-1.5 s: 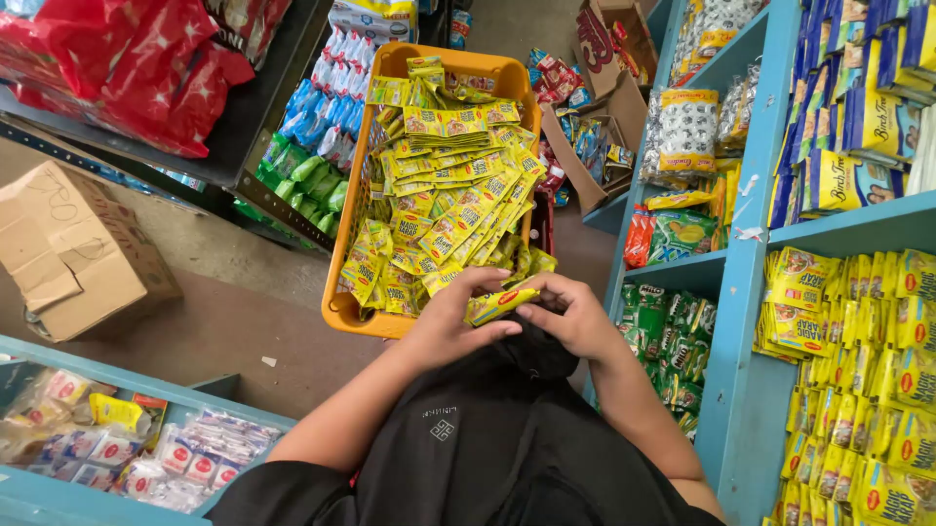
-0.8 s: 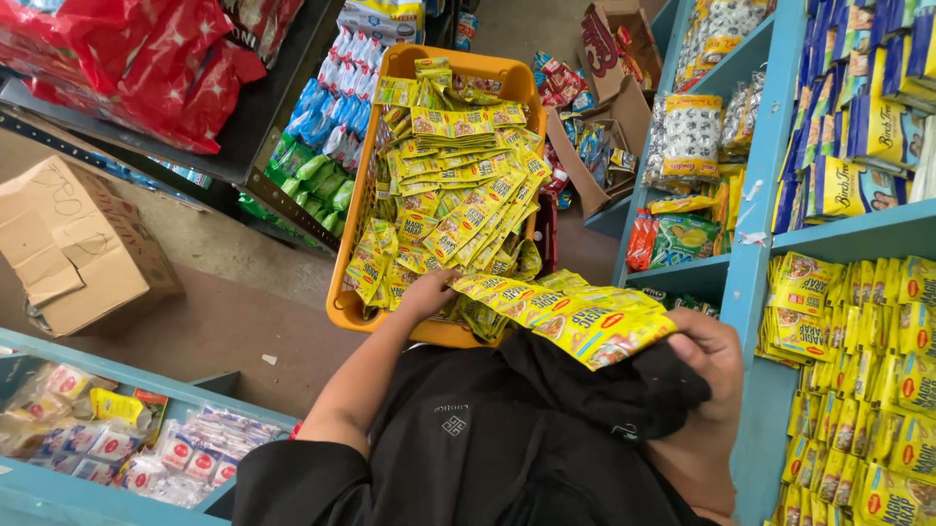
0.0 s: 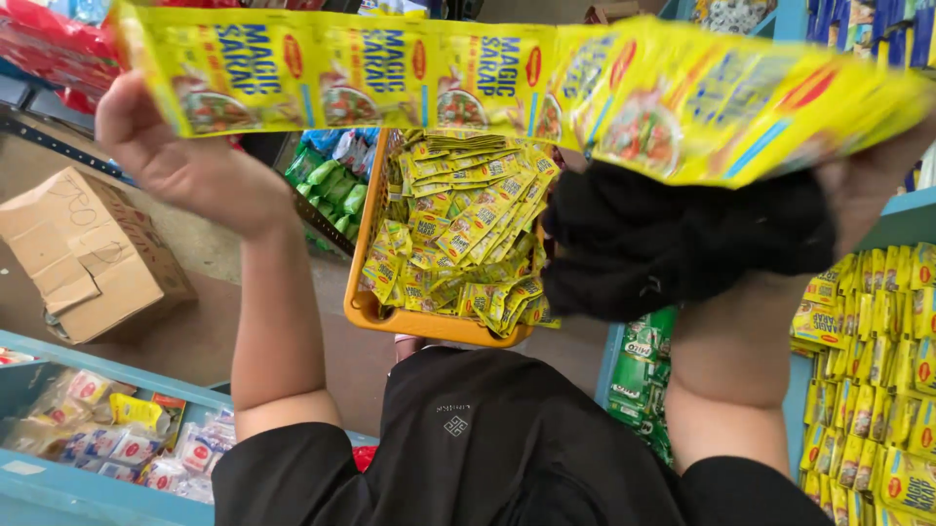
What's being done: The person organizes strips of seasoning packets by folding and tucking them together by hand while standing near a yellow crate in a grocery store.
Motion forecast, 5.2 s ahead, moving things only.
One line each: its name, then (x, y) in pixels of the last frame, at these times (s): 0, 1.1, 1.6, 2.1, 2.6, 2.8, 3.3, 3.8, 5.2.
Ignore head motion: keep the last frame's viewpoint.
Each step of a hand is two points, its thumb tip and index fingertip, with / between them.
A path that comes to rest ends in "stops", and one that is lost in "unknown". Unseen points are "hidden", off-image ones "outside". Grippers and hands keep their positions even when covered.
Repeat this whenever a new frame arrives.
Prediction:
yellow Magic Sarap seasoning packet strip: (505, 85) (288, 181) (468, 189) (705, 188) (675, 383) (698, 403) (671, 393) (660, 399) (581, 325)
black cloth: (673, 237) (550, 306) (612, 338) (654, 321) (706, 396) (691, 430) (665, 413) (665, 413) (633, 384)
left hand: (167, 117)/(135, 84) (100, 164)/(29, 77) (435, 271)/(425, 165) (593, 270)/(620, 187) (724, 379)/(751, 332) (740, 415)/(759, 396) (664, 414)/(700, 381) (650, 417)/(675, 379) (646, 347)/(641, 340)
right hand: (800, 150)/(904, 84) (575, 277)/(567, 262) (614, 361)/(614, 339) (594, 294)/(629, 264) (754, 344)/(767, 332) (776, 398)/(780, 393) (700, 396)/(709, 400) (712, 390)/(715, 394) (630, 360)/(643, 356)

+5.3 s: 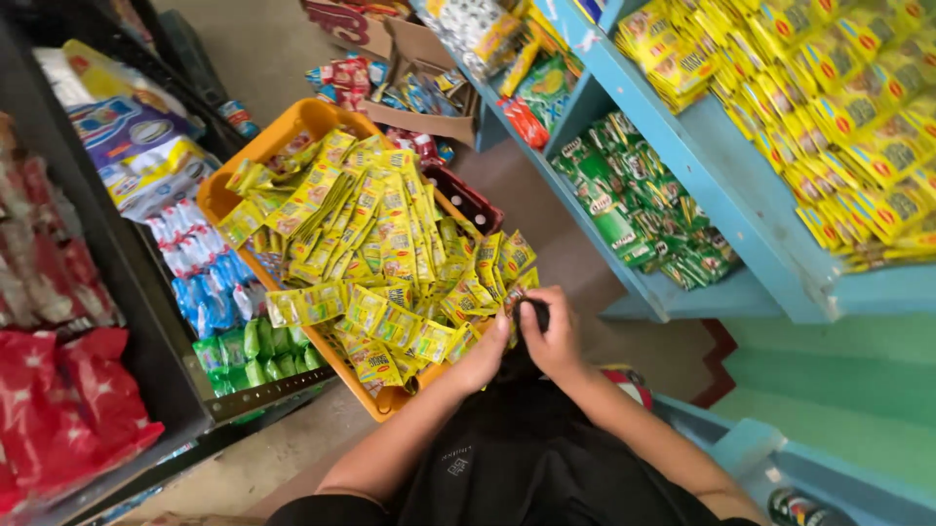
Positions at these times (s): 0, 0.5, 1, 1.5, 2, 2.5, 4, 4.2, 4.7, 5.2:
yellow Magic Sarap seasoning packet strip: (446, 342) (451, 349) (468, 340) (487, 331) (487, 316) (494, 333) (472, 353) (473, 351) (484, 348) (471, 340)
black cloth: (524, 333) (528, 335) (549, 295) (565, 312) (577, 290) (563, 287) (550, 312) (555, 311) (568, 307) (546, 309)
left hand: (511, 312)/(519, 288) (517, 311)/(520, 289) (526, 326)/(542, 270) (555, 309)/(551, 262) (573, 271)/(563, 240) (552, 307)/(551, 239) (519, 343)/(537, 265) (523, 345)/(548, 273) (536, 345)/(559, 270) (502, 309)/(544, 255)
right hand: (522, 306)/(525, 295) (526, 306)/(525, 299) (552, 261)/(553, 257) (562, 267)/(568, 262) (597, 253)/(584, 233) (560, 293)/(582, 241) (552, 310)/(570, 269) (556, 299)/(570, 260) (572, 296)/(594, 247) (544, 303)/(553, 266)

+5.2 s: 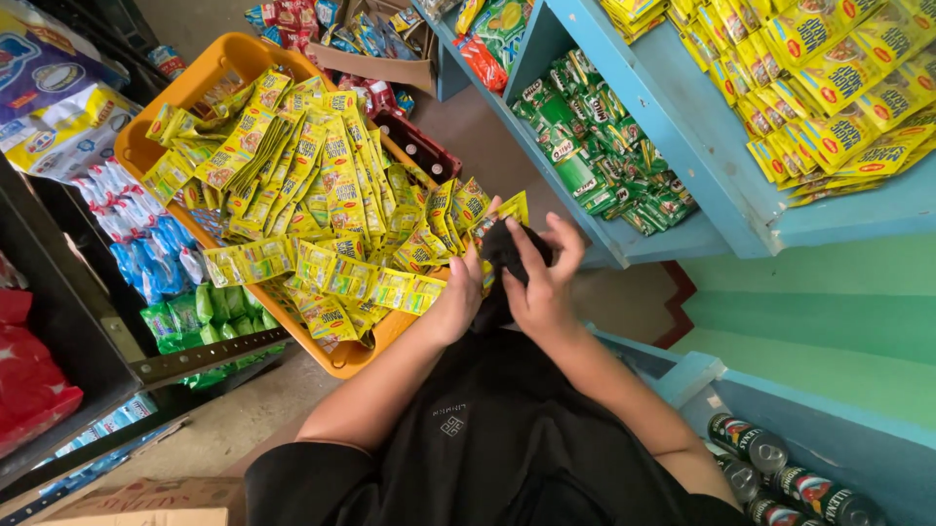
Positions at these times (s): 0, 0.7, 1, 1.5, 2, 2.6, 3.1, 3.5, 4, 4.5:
yellow Magic Sarap seasoning packet strip: (421, 295) (413, 300) (461, 233) (434, 234) (479, 262) (417, 232) (420, 224) (406, 226) (407, 232) (408, 238)
black cloth: (503, 266) (485, 283) (482, 281) (473, 283) (497, 285) (482, 271) (472, 277) (459, 292) (453, 290) (463, 283)
left hand: (450, 262)/(500, 207) (453, 279)/(480, 209) (427, 277)/(457, 201) (443, 297)/(423, 195) (473, 301)/(455, 203) (415, 278)/(467, 216) (383, 255)/(458, 208) (350, 246)/(431, 191) (350, 253)/(429, 196) (354, 253)/(427, 200)
right hand: (502, 260)/(511, 221) (484, 291)/(491, 256) (477, 288)/(488, 259) (472, 284)/(481, 256) (500, 268)/(504, 246) (478, 265)/(490, 229) (470, 278)/(478, 235) (459, 302)/(459, 261) (456, 304)/(446, 276) (466, 284)/(458, 259)

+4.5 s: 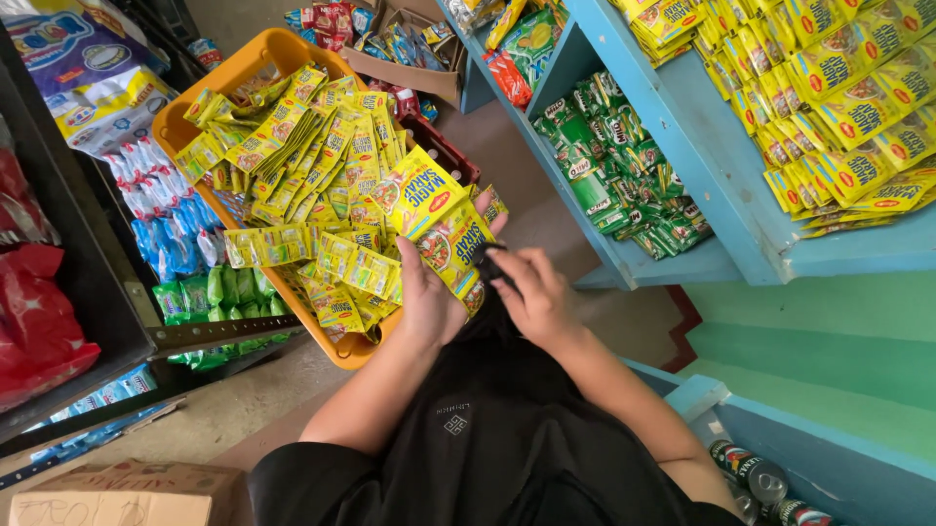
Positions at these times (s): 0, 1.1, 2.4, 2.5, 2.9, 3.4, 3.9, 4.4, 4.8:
yellow Magic Sarap seasoning packet strip: (443, 229) (450, 231) (486, 248) (487, 251) (476, 247) (469, 239) stops
black cloth: (490, 281) (496, 290) (501, 281) (523, 268) (510, 279) (495, 291) (481, 298) (508, 279) (513, 279)
left hand: (389, 240)/(464, 195) (450, 264)/(480, 205) (481, 289)/(495, 232) (478, 294)/(494, 231) (444, 283)/(474, 219) (436, 269)/(472, 211) (444, 284)/(466, 211) (441, 279)/(466, 204) (441, 273)/(463, 201)
right hand: (492, 282)/(488, 256) (506, 298)/(494, 273) (506, 273)/(504, 247) (526, 250)/(529, 223) (510, 266)/(513, 238) (500, 286)/(497, 261) (486, 303)/(479, 282) (510, 272)/(509, 246) (505, 265)/(525, 235)

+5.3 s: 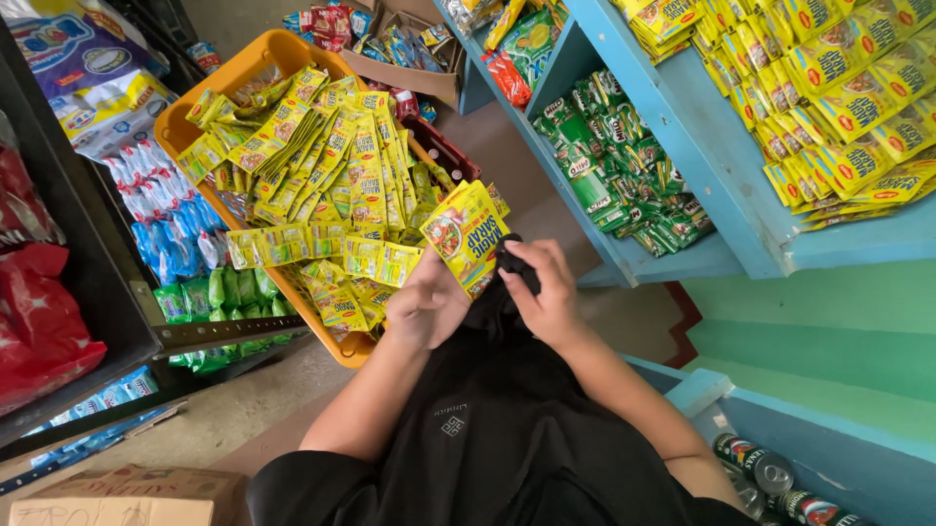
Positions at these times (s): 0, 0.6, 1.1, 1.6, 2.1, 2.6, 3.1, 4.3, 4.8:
yellow Magic Sarap seasoning packet strip: (465, 238) (491, 247) (484, 257) (477, 252) (472, 253) (473, 248) (473, 255) (468, 260) (461, 255)
black cloth: (507, 282) (535, 280) (516, 283) (479, 298) (513, 286) (507, 287) (528, 281) (486, 289) (473, 301)
left hand: (443, 309)/(461, 207) (487, 279)/(516, 280) (477, 260)/(507, 232) (454, 248)/(503, 223) (446, 244)/(502, 219) (444, 237)/(505, 222) (452, 246)/(499, 211) (475, 253)/(513, 225) (459, 243)/(500, 214)
right hand: (503, 272)/(509, 242) (526, 266)/(545, 230) (510, 280)/(521, 259) (484, 311)/(476, 289) (512, 281)/(512, 257) (503, 292)/(504, 269) (515, 275)/(525, 250) (487, 303)/(485, 279) (478, 311)/(467, 293)

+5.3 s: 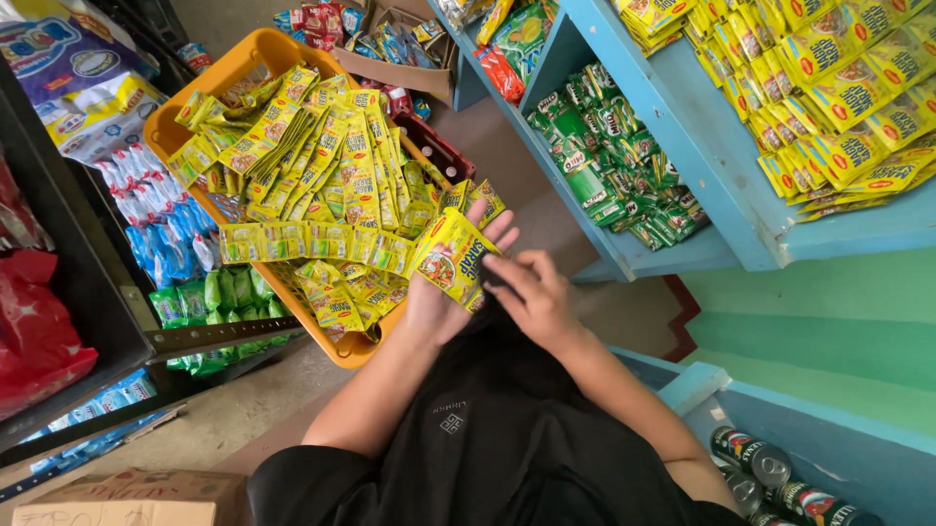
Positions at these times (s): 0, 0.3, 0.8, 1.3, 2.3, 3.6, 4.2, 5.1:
yellow Magic Sarap seasoning packet strip: (450, 257) (448, 253) (444, 252) (445, 254) (466, 246) (464, 248) (455, 247) (455, 272)
black cloth: (491, 292) (470, 301) (484, 294) (501, 282) (502, 271) (507, 283) (504, 288) (509, 298)
left hand: (440, 232)/(480, 201) (432, 228)/(470, 197) (422, 222)/(464, 191) (425, 223)/(467, 191) (491, 243)/(513, 237) (484, 253)/(503, 213) (458, 252)/(496, 217) (452, 271)/(501, 232)
right hand: (493, 287)/(486, 262) (475, 313)/(461, 293) (491, 300)/(480, 278) (499, 282)/(500, 255) (497, 272)/(496, 243) (507, 284)/(505, 258) (505, 282)/(498, 258) (510, 293)/(509, 263)

